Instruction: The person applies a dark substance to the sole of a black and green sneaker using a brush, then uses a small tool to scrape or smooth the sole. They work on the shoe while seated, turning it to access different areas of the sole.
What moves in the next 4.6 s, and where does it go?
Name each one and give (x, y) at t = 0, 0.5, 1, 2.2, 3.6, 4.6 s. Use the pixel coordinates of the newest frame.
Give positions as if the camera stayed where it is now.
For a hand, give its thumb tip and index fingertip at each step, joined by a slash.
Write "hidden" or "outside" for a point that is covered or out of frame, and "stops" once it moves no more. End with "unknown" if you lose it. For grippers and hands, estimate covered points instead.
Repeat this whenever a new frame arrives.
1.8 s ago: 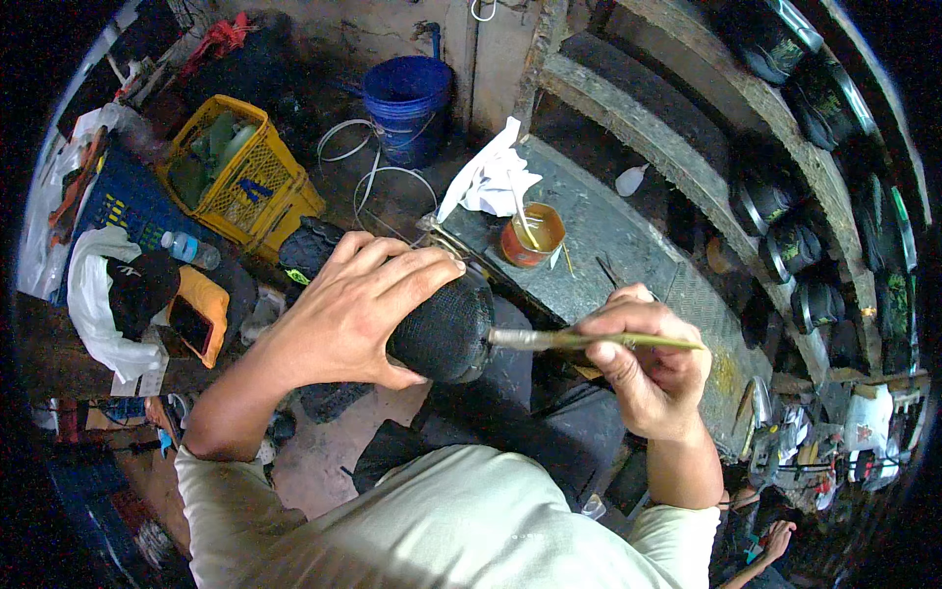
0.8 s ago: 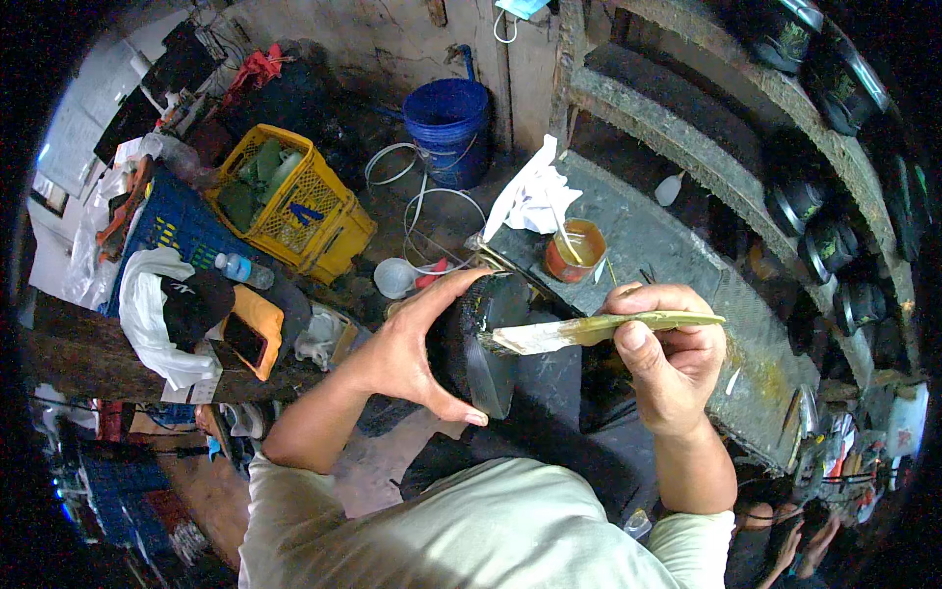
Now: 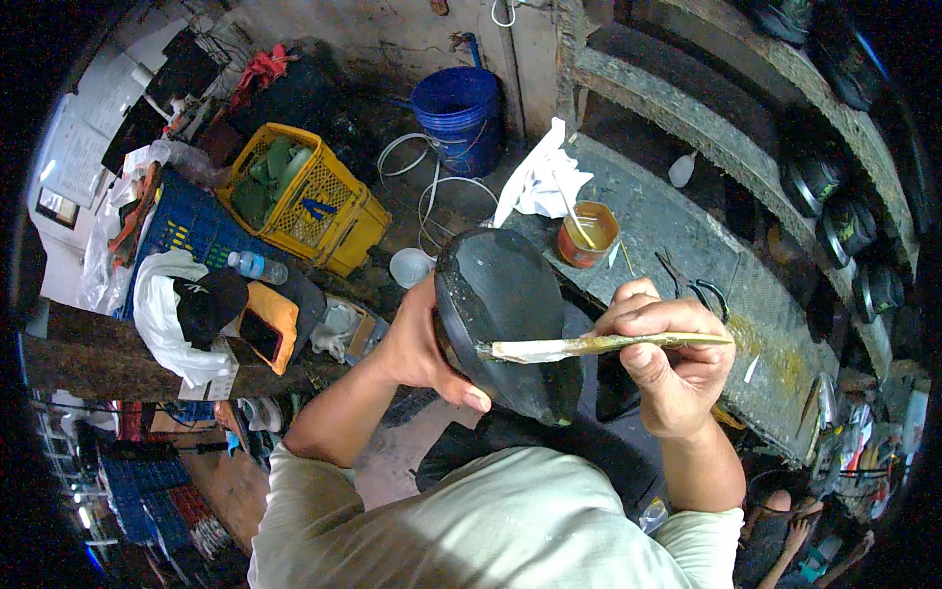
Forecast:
black and green sneaker: (505, 317) (504, 318) (505, 333) (504, 342) (431, 298) (463, 298)
flat brush with yellow-green handle: (606, 345) (611, 365) (624, 337) (606, 369) (606, 222) (652, 221)
left hand: (484, 411)/(505, 274) (469, 395)/(496, 267) (464, 425)/(511, 287) (503, 405)/(494, 263) (446, 372)/(401, 263) (407, 207)/(470, 212)
right hand: (613, 358)/(615, 327) (620, 378)/(617, 354) (638, 359)/(642, 332) (599, 391)/(615, 376) (611, 227)/(611, 215) (649, 224)/(652, 213)

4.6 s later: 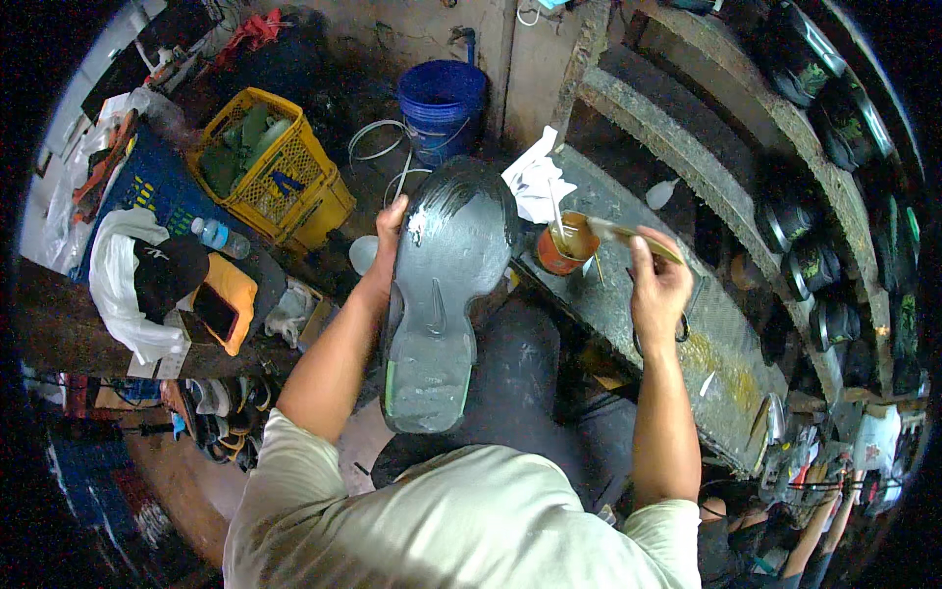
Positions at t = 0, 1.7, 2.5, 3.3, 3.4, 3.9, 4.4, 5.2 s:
black and green sneaker: (442, 292) (496, 330) (503, 341) (493, 334) (492, 331) (509, 329) (530, 323) (484, 295)
flat brush with yellow-green handle: (633, 239) (637, 333) (611, 398) (654, 344) (642, 362) (663, 316) (635, 355) (681, 278)
left hand: (397, 192)/(457, 206) (546, 247)/(563, 233) (548, 261)/(572, 249) (530, 223)/(568, 241) (529, 220)/(565, 235) (541, 218)/(572, 229) (525, 206)/(591, 228) (420, 195)/(520, 207)
right hand: (630, 241)/(633, 231) (632, 354)/(637, 337) (628, 422)/(602, 390) (641, 349)/(648, 338) (635, 366)/(641, 358) (657, 322)/(664, 314) (639, 349)/(646, 344) (676, 280)/(683, 267)

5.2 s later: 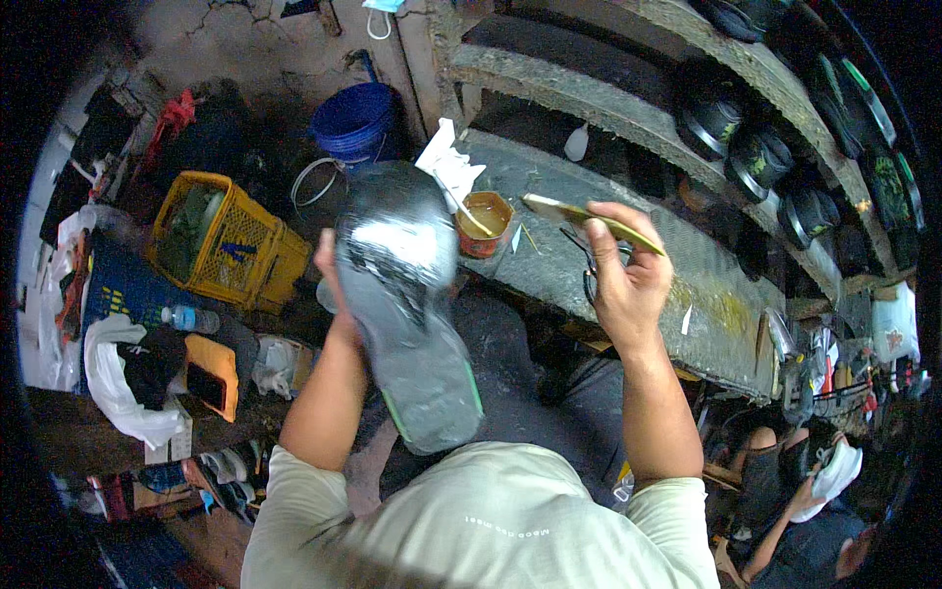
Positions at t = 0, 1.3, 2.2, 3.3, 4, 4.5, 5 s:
black and green sneaker: (405, 302) (398, 318) (335, 319) (341, 336) (392, 287) (446, 318) (451, 323)
flat brush with yellow-green handle: (592, 221) (531, 202) (497, 359) (474, 394) (470, 323) (504, 233) (507, 270)
left hand: (318, 230)/(413, 208) (309, 245)/(363, 230) (253, 336)/(260, 262) (262, 321)/(282, 255) (321, 308)/(355, 253) (351, 243)/(423, 223) (348, 228)/(434, 208)
right hand: (587, 225)/(591, 209) (531, 201)/(534, 190) (504, 376)/(511, 350) (472, 408)/(464, 396) (479, 340)/(471, 307) (511, 243)/(506, 212) (516, 277)/(506, 249)

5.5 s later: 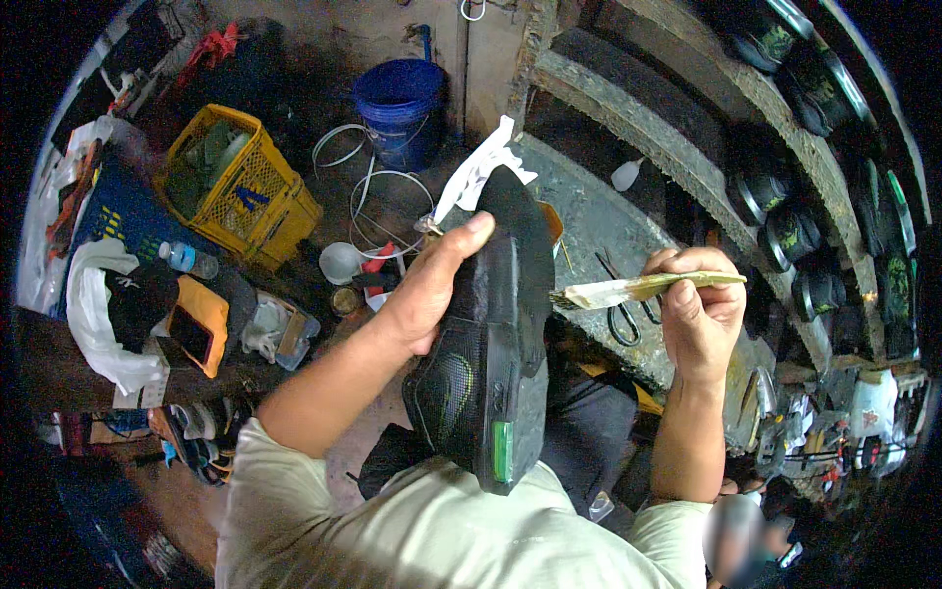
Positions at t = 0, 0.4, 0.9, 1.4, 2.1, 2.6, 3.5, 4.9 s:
black and green sneaker: (486, 336) (482, 370) (479, 376) (483, 380) stops
flat brush with yellow-green handle: (648, 286) (648, 369) (588, 403) (573, 401) (600, 398) (588, 406) (596, 433) (591, 336)
left hand: (481, 212)/(528, 234) (529, 286)/(518, 268) (525, 275)/(521, 280) (524, 284)/(515, 281) (535, 285)/(516, 279) (535, 287)/(516, 283) (531, 286)/(519, 291) (526, 287)/(515, 278)
right hand: (668, 290)/(661, 266) (665, 399)/(656, 371) (588, 431)/(587, 410) (580, 423)/(569, 400) (594, 420)/(602, 400) (579, 428)/(584, 404) (590, 454)/(596, 432) (572, 363)/(572, 339)

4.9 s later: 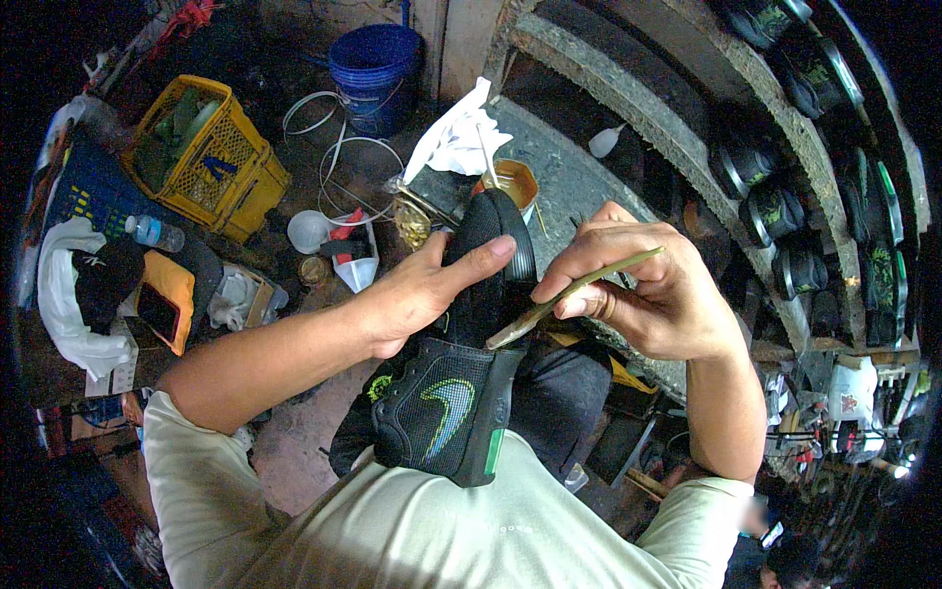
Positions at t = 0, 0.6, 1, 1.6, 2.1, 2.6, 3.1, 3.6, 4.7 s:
black and green sneaker: (459, 346) (457, 345) (454, 345) (456, 342) (440, 344) (411, 290) (398, 327) (386, 332) (361, 203)
flat brush with yellow-green handle: (571, 293) (617, 304) (610, 306) (623, 284) (638, 303) (668, 253) (526, 186) (544, 192) (568, 392)
left hand: (499, 244)/(487, 239) (495, 241)/(482, 249) (488, 241)/(485, 239) (493, 236)/(494, 247) (453, 226)/(477, 253) (342, 229)/(413, 213) (405, 387)/(369, 276) (397, 378)/(355, 284) (345, 391)/(357, 442)
right hand: (551, 321)/(549, 296) (595, 332)/(596, 304) (596, 319)/(595, 300) (613, 295)/(614, 277) (642, 313)/(638, 292) (679, 257)/(674, 240) (526, 186)/(525, 175) (551, 195)/(555, 182) (556, 430)/(566, 410)

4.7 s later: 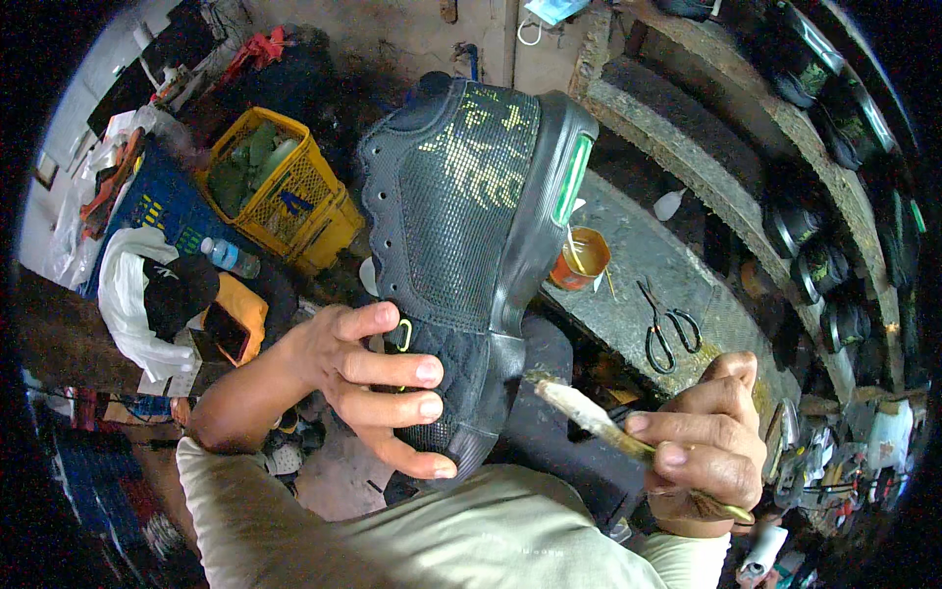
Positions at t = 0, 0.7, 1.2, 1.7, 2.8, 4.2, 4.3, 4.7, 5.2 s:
black and green sneaker: (464, 272) (478, 262) (469, 261) (479, 267) (506, 282) (516, 292) (517, 294) (514, 292) (502, 289)
flat brush with yellow-green handle: (636, 445) (604, 464) (616, 474) (655, 458) (651, 466) (630, 378) (632, 379) (646, 378) (679, 393)
left hand: (433, 434)/(448, 479) (441, 452)/(465, 491) (427, 466)/(453, 504) (431, 472)/(454, 513) (452, 440)/(480, 487) (459, 430)/(489, 475) (459, 432)/(491, 476) (459, 433)/(492, 474) (452, 434)/(481, 472)
right hand: (622, 476)/(634, 458) (581, 500)/(608, 481) (589, 509)/(619, 489) (639, 498)/(665, 463) (616, 508)/(649, 482) (630, 387)/(625, 354) (631, 385)/(626, 352) (648, 385)/(644, 351) (687, 402)/(678, 367)

